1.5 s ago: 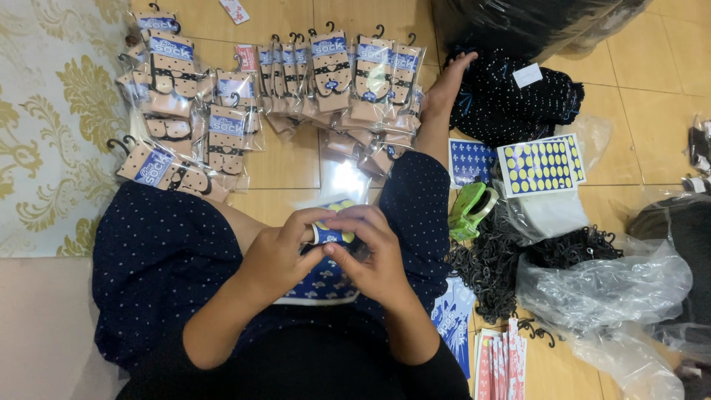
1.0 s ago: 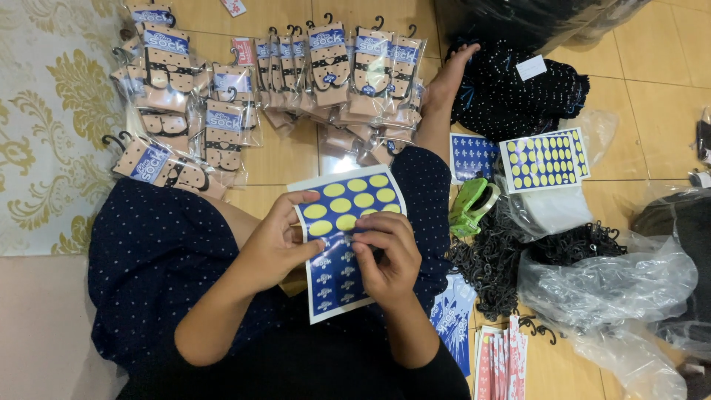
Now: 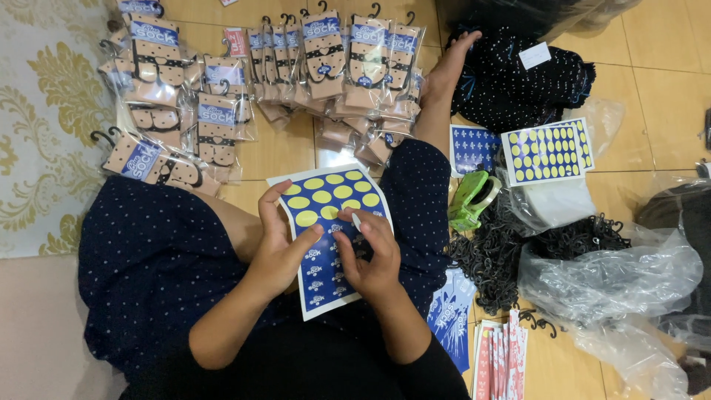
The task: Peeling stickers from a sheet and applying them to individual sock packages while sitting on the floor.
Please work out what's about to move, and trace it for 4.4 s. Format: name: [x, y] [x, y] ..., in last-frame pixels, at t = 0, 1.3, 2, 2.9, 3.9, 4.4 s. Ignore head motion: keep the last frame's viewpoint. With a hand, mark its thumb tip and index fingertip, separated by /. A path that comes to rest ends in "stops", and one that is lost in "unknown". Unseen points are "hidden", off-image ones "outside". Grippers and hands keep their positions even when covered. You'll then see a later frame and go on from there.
blue and yellow sticker sheet: [331, 237] [316, 228] [314, 186] stops
beige sock package: [217, 131] [217, 131] [220, 127] [195, 57] [211, 89] [228, 85]
blue oval sticker: hidden hidden [355, 179] [351, 179] [277, 140] [211, 105]
blue oval sticker: hidden [353, 209] [364, 170] [359, 180] [293, 132] [251, 111]
blue oval sticker: [355, 222] hidden [374, 161] [368, 169] [310, 127] [265, 94]
blue oval sticker: hidden hidden [386, 159] [378, 167] [297, 121] [266, 80]
left hand: [316, 231]/[289, 187] [302, 221]/[317, 221] [221, 156]/[184, 129] [188, 64]/[172, 67] [209, 119]/[189, 93] [223, 94]/[208, 93]
right hand: [338, 231]/[362, 217] [347, 225]/[379, 217] [363, 189]/[390, 163] [364, 198]/[380, 168] [297, 152]/[302, 128] [248, 127]/[270, 94]

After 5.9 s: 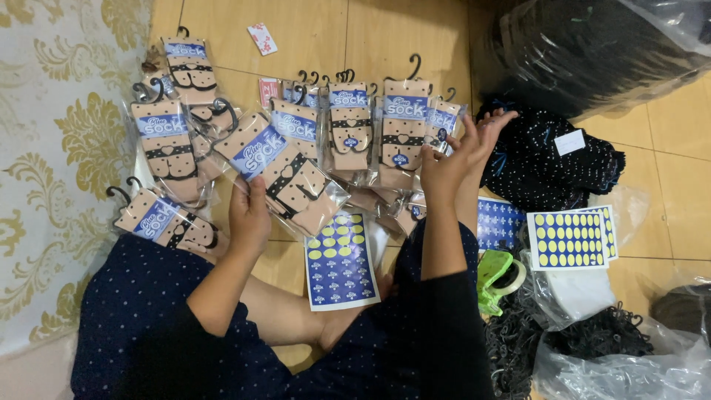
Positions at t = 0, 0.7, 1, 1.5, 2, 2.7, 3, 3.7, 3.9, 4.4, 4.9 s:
beige sock package: [278, 176] [285, 187] [282, 181] [400, 131] [396, 131] hidden hidden hidden hidden hidden hidden
beige sock package: [298, 128] [322, 145] [307, 133] [286, 146] [309, 150] [385, 109] [403, 120] [394, 125] stops
beige sock package: [167, 147] [167, 147] [167, 147] [167, 147] [167, 147] [167, 147] [158, 144] [262, 165] [280, 175] [338, 122] [361, 113]
blue oval sticker: hidden [310, 223] [315, 210] [401, 153] hidden hidden hidden hidden hidden hidden hidden
blue oval sticker: hidden hidden hidden hidden [316, 199] [386, 144] [402, 138] [395, 139] stops
blue oval sticker: hidden hidden [338, 140] [338, 158] [338, 173] [451, 90] [402, 124] [280, 209] [291, 214] [335, 143] [342, 137]
left hand: [258, 178]/[260, 172] [266, 197]/[269, 193] [268, 208]/[268, 189] [287, 199]/[270, 169] [295, 210]/[277, 174] [288, 181]/[268, 141] [170, 161]/[122, 140] [260, 161]/[230, 136] [276, 172]/[253, 145] [331, 103]/[283, 52] [366, 133]/[370, 109]
right hand: [435, 140]/[474, 111] [320, 217]/[326, 188] [309, 205]/[339, 156] [405, 153]/[446, 111] [324, 195]/[343, 173] [404, 128]/[468, 99] [418, 121]/[470, 93] [295, 207]/[290, 207] [307, 208]/[299, 210] [371, 144]/[383, 121] [520, 100]/[502, 101]

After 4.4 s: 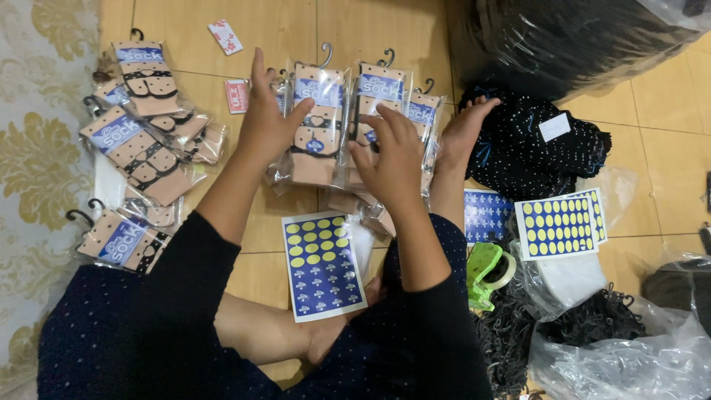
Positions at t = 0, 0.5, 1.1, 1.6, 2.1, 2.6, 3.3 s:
blue and yellow sticker sheet: [323, 266] [323, 266] [318, 249] [320, 330] [315, 375] outside [305, 396]
beige sock package: [315, 124] [341, 111] [330, 120] stops
blue oval sticker: [314, 146] [322, 139] [330, 131] stops
left hand: [309, 103]/[254, 51] [349, 132]/[351, 106] [313, 259]/[274, 243] [316, 373]/[313, 358] [276, 370]/[309, 345] [262, 371]/[294, 358] [263, 331]/[296, 328]
right hand: [352, 145]/[364, 121] [504, 91]/[486, 92] [346, 274]/[353, 246] [306, 366]/[305, 335] [362, 375]/[368, 353] [359, 381]/[365, 368] [361, 374]/[384, 363]

